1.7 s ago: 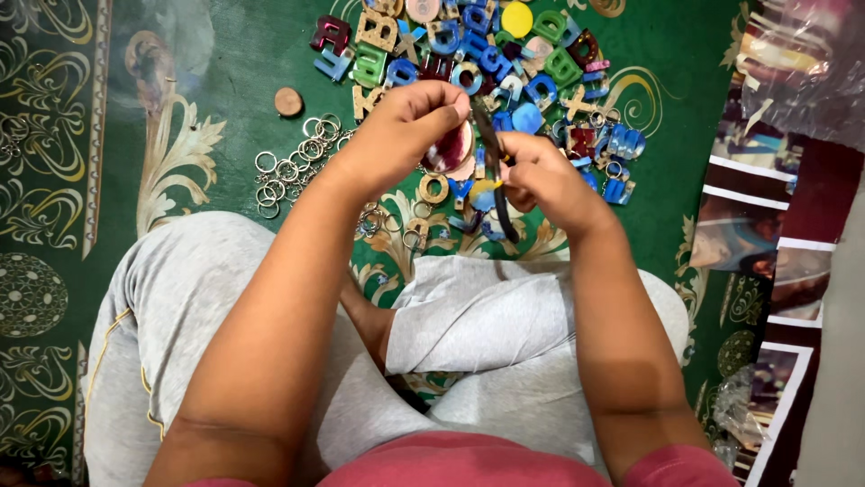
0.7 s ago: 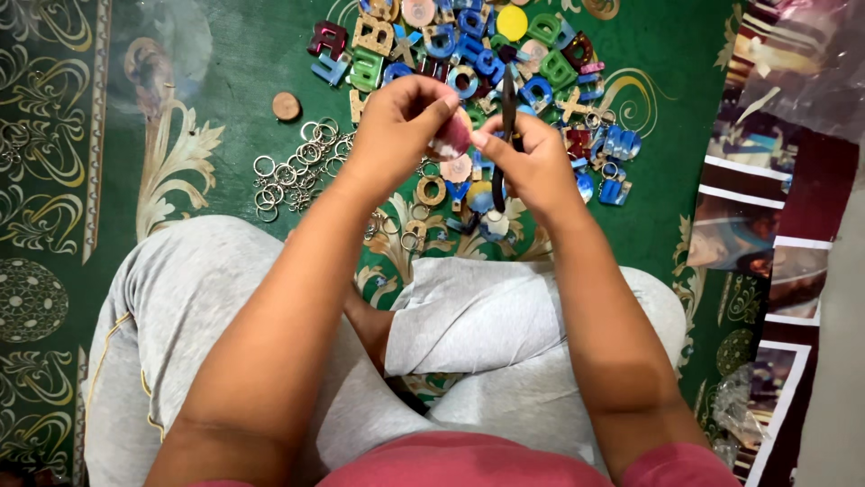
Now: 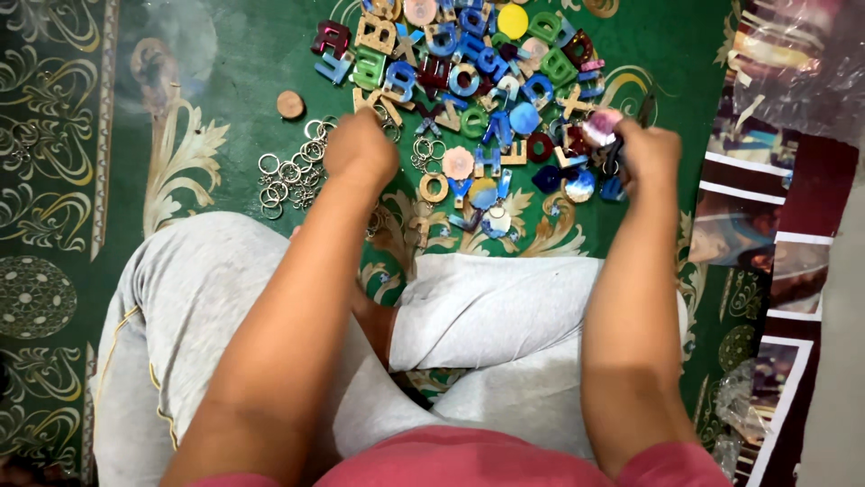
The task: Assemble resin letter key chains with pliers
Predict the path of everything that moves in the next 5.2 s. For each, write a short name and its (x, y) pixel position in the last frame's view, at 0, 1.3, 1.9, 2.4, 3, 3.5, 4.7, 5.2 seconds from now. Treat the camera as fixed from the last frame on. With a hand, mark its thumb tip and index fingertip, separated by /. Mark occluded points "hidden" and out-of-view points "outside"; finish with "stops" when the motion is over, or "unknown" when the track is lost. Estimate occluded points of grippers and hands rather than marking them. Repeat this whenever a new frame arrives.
black-handled pliers: (638, 129) (563, 134) (532, 123) (533, 124) (551, 117) (543, 113) (539, 125) (541, 128)
maroon and white round resin pendant: (601, 127) (633, 154) stops
metal key ring with chain: hidden hidden (462, 113) (467, 119) (467, 114) (498, 139) (494, 133) (494, 129)
left hand: (380, 141)/(376, 133) (408, 119)/(404, 124) (451, 98)/(461, 102) (453, 95)/(463, 100) (454, 120)/(453, 112) (496, 138)/(501, 122) (496, 131)/(496, 127) (495, 129)/(495, 125)
right hand: (621, 128)/(625, 138) (544, 111)/(542, 126) (485, 133)/(485, 91) (481, 147)/(483, 117) (498, 134)/(504, 118) (499, 140)/(501, 119) (496, 140)/(497, 127) (499, 130)/(502, 119)

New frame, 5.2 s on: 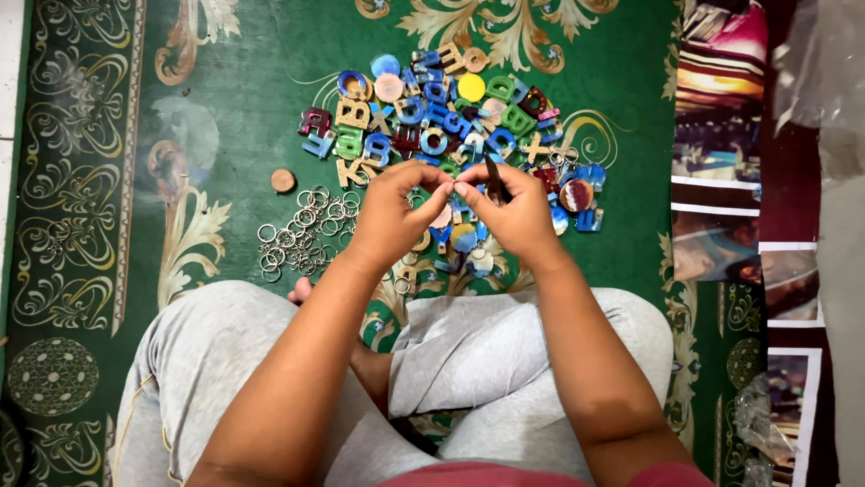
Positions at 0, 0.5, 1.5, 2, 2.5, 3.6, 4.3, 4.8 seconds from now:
black-handled pliers: (493, 180) (494, 178) (471, 185) stops
metal key ring with chain: (451, 185) (437, 173) (451, 180) (452, 177) (452, 182) stops
left hand: (451, 186)/(451, 183) (433, 172)/(436, 169) (449, 180)/(449, 180) (449, 179)/(450, 178) (452, 187)/(450, 180) (452, 184)/(448, 178) (450, 191)/(445, 187) (452, 191)/(446, 186)
right hand: (457, 186)/(458, 176) (492, 184)/(470, 169) (459, 180)/(458, 173) (457, 179)/(457, 173) (460, 179)/(457, 172) (459, 183)/(456, 179) (454, 183)/(453, 174) (461, 178)/(460, 177)

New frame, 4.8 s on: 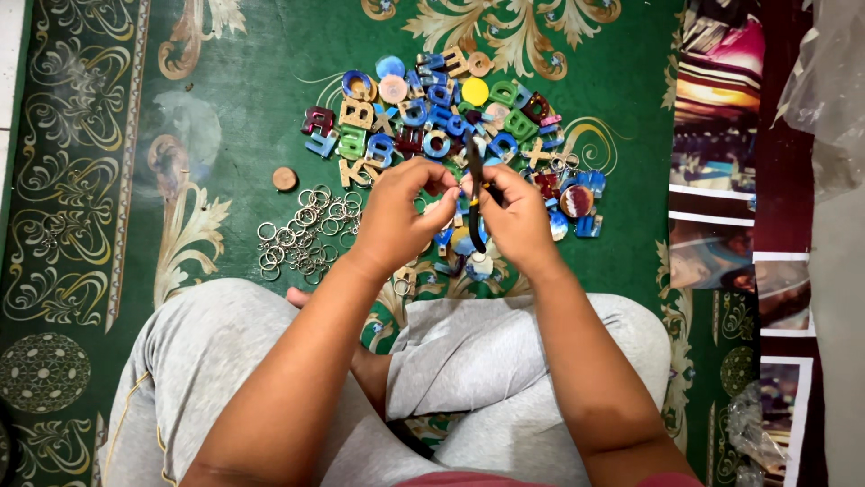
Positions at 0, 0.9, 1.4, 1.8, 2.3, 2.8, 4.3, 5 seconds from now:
black-handled pliers: (476, 191) (484, 188) (461, 219) (470, 221) (471, 223) (472, 222) (506, 189) (503, 191)
metal key ring with chain: (457, 188) (442, 174) (433, 161) (435, 162) (434, 167) (432, 171) (457, 187) (452, 191)
left hand: (457, 193)/(451, 188) (438, 177)/(446, 180) (425, 164)/(429, 171) (428, 169)/(432, 179) (429, 171)/(434, 181) (426, 171)/(424, 196) (451, 186)/(444, 210) (455, 195)/(439, 212)
right hand: (466, 180)/(465, 180) (471, 182)/(464, 177) (480, 216)/(457, 208) (462, 231)/(455, 229) (462, 236)/(455, 233) (466, 230)/(452, 235) (465, 200)/(466, 185) (463, 198)/(467, 187)

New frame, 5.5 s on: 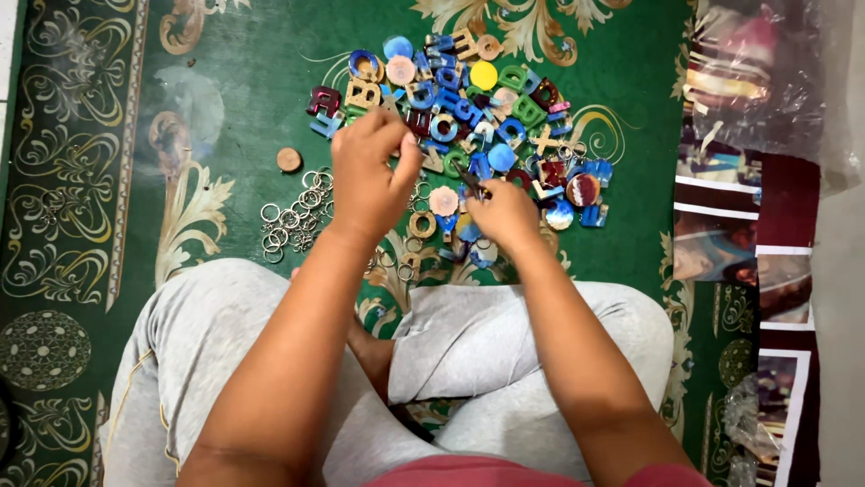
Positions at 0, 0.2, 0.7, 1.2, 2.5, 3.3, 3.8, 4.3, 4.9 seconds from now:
black-handled pliers: (474, 187) (448, 202) (428, 212) (485, 173) (500, 169) (490, 178) (510, 170) (499, 173) (507, 185)
metal key ring with chain: hidden hidden hidden (423, 143) (450, 161) (464, 177) (478, 171) (475, 169) (466, 161)
dark blue round resin pendant: hidden hidden hidden (451, 172) (469, 164) (475, 182) (485, 178) (478, 176) (468, 174)
left hand: (410, 141)/(407, 159) (405, 136)/(408, 156) (408, 135)/(412, 159) (415, 138)/(417, 166) (449, 164)/(436, 183) (466, 184)/(458, 171) (475, 174)/(478, 165) (474, 177)/(474, 168) (456, 157)/(468, 159)
right hand: (465, 204)/(475, 191) (445, 223)/(445, 210) (416, 229)/(430, 215) (463, 182)/(462, 179) (485, 166)/(476, 143) (474, 185)/(475, 176) (486, 172)/(489, 170) (486, 174)/(491, 171) (513, 204)/(484, 163)

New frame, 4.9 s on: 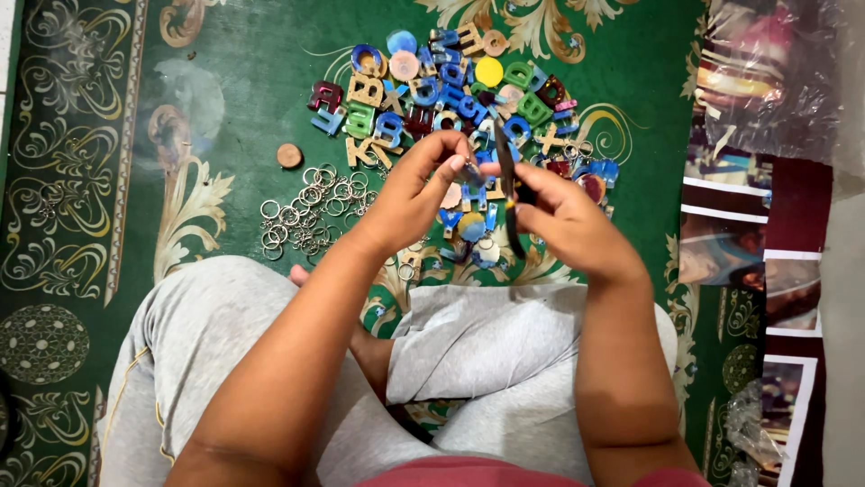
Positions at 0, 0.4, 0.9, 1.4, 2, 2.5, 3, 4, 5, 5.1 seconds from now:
black-handled pliers: (508, 187) (506, 206) (497, 208) (503, 202) (512, 195) (496, 204) (498, 202) (494, 210) (483, 211) (481, 208)
metal key ring with chain: (466, 161) (465, 161) (469, 166) (468, 164) (458, 154) (465, 162) (466, 162) (466, 173) (457, 177) (456, 176)
dark blue round resin pendant: (469, 174) (472, 180) (473, 188) (471, 187) (465, 179) (466, 187) (469, 187) (451, 204) (445, 203) (443, 203)
left hand: (456, 157)/(469, 159) (458, 160)/(473, 161) (462, 167)/(481, 167) (464, 165)/(482, 163) (451, 153)/(466, 159) (458, 162)/(476, 165) (456, 161)/(472, 165) (455, 171)/(476, 176) (457, 175)/(472, 180) (457, 173)/(471, 182)
right hand: (514, 207)/(485, 164) (515, 218)/(496, 200) (487, 220)/(500, 219) (486, 212)/(500, 218) (516, 193)/(493, 192) (487, 215)/(488, 213) (483, 211)/(503, 223) (507, 222)/(493, 190) (468, 223)/(481, 197) (474, 222)/(480, 196)

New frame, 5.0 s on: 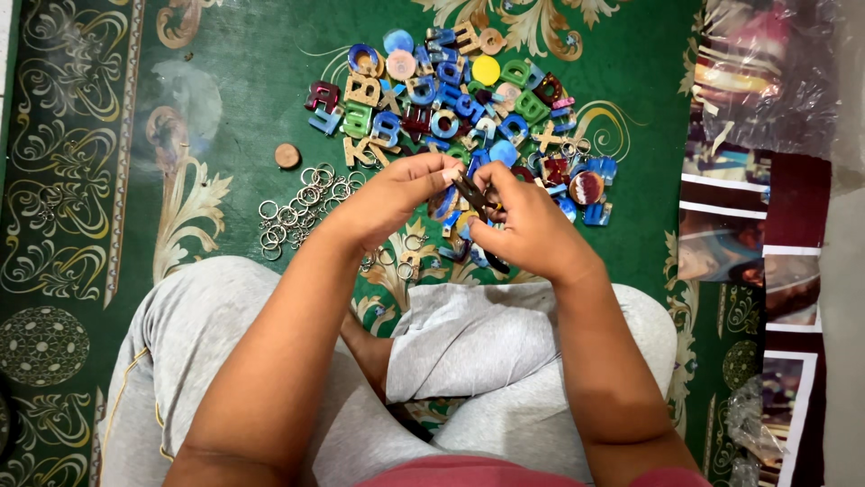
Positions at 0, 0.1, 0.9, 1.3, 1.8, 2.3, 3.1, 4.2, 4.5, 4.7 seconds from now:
black-handled pliers: (481, 208) (480, 205) (487, 196) (483, 201) (484, 208) (477, 210) (469, 206) (466, 190) (465, 188) (485, 179)
metal key ring with chain: (456, 174) (454, 174) (454, 157) (453, 165) (454, 162) (453, 168) (446, 175) (419, 150) (431, 159) hidden
dark blue round resin pendant: (443, 202) (442, 201) (445, 189) (441, 192) (437, 188) (437, 193) (432, 197) (424, 173) (439, 179) (460, 171)
left hand: (455, 173)/(470, 178) (455, 171)/(469, 180) (450, 160)/(465, 161) (452, 161)/(466, 165) (446, 160)/(459, 163) (450, 167)/(460, 174) (449, 175)/(452, 173) (412, 151)/(422, 148) (424, 164)/(431, 158) (421, 173)/(420, 156)
right hand: (466, 221)/(479, 195) (473, 220)/(479, 193) (497, 205)/(485, 171) (493, 212)/(490, 182) (484, 217)/(487, 188) (477, 232)/(481, 204) (455, 223)/(469, 203) (438, 197)/(446, 189) (442, 185)/(448, 193) (465, 179)/(469, 188)

